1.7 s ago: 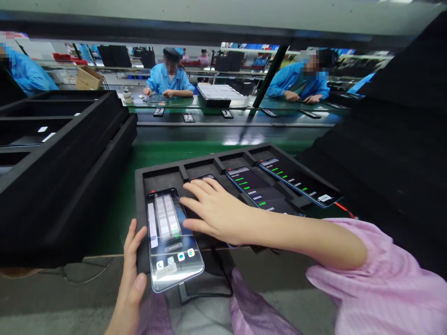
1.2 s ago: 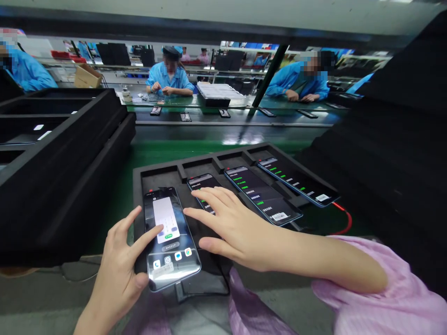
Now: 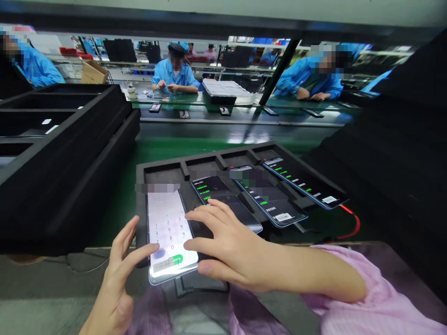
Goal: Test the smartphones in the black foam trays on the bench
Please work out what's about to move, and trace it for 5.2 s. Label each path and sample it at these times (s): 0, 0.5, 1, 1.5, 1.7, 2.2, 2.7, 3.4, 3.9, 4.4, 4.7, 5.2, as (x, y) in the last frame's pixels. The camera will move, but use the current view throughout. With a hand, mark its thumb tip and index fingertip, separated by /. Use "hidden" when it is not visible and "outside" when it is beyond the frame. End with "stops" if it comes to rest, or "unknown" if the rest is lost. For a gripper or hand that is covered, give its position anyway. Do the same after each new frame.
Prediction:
left hand: (128, 298)/(155, 247) (127, 294)/(157, 250) (129, 292)/(151, 239) (130, 291)/(152, 239) (127, 287)/(152, 239) (130, 289)/(156, 243) (130, 308)/(154, 247) (132, 301)/(153, 243) (127, 274)/(152, 230) (132, 264)/(159, 233) (126, 236)/(147, 207) (136, 219)/(150, 200)
right hand: (194, 270)/(184, 248) (193, 268)/(181, 240) (185, 272)/(173, 236) (185, 235)/(181, 210) (186, 246)/(179, 220) (184, 270)/(171, 234) (193, 265)/(184, 245) (206, 261)/(191, 235) (243, 226)/(224, 214) (258, 230)/(234, 214) (271, 231)/(241, 214) (273, 231)/(244, 215)

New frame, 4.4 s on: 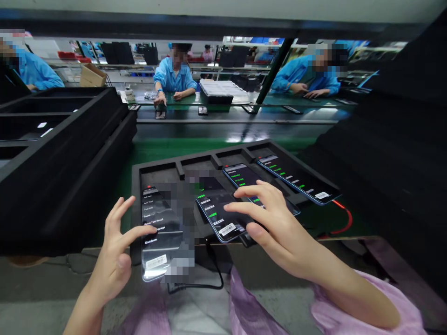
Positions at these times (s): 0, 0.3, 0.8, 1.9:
left hand: (124, 260)/(153, 232) (119, 234)/(142, 206) (129, 218)/(145, 199) (122, 228)/(149, 218)
right hand: (245, 225)/(225, 211) (257, 226)/(232, 210) (259, 226)/(234, 211) (253, 223)/(231, 213)

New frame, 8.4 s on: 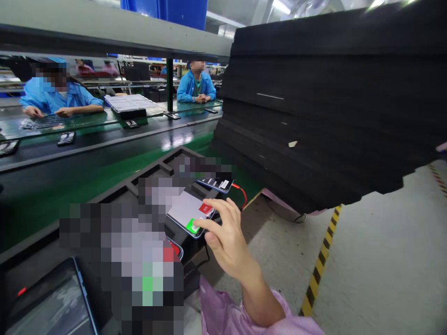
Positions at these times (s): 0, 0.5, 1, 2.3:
right hand: (208, 237)/(190, 226) (162, 312)/(144, 276) (159, 310)/(137, 289) (144, 273)/(133, 256)

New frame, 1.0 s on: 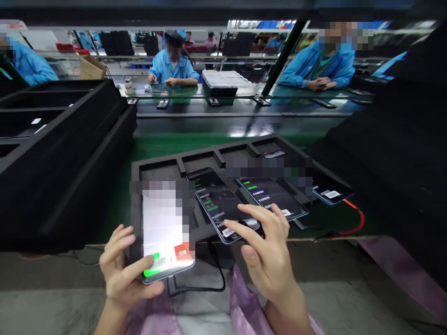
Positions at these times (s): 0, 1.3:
left hand: (161, 278)/(152, 260) (110, 288)/(144, 230)
right hand: (246, 247)/(222, 224) (242, 215)/(224, 201)

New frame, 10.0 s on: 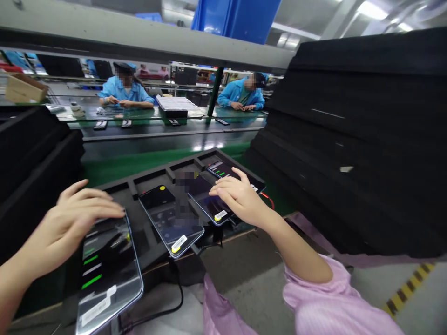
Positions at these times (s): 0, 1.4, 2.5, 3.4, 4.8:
right hand: (219, 188)/(210, 198) (243, 214)/(216, 213) (224, 254)/(193, 241) (196, 245)/(180, 239) (157, 193)/(161, 199)

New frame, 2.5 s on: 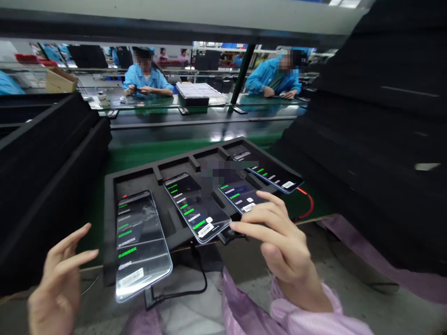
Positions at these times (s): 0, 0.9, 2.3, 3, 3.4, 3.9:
left hand: (38, 292)/(91, 255) (86, 309)/(128, 255) (94, 209)/(121, 203) (91, 217)/(121, 217) (205, 180)/(204, 185) (222, 163)/(213, 168)
right hand: (266, 248)/(227, 230) (227, 235)/(208, 227) (184, 180)/(186, 187) (216, 185)/(203, 188) (293, 155)/(270, 171) (261, 152)/(250, 158)

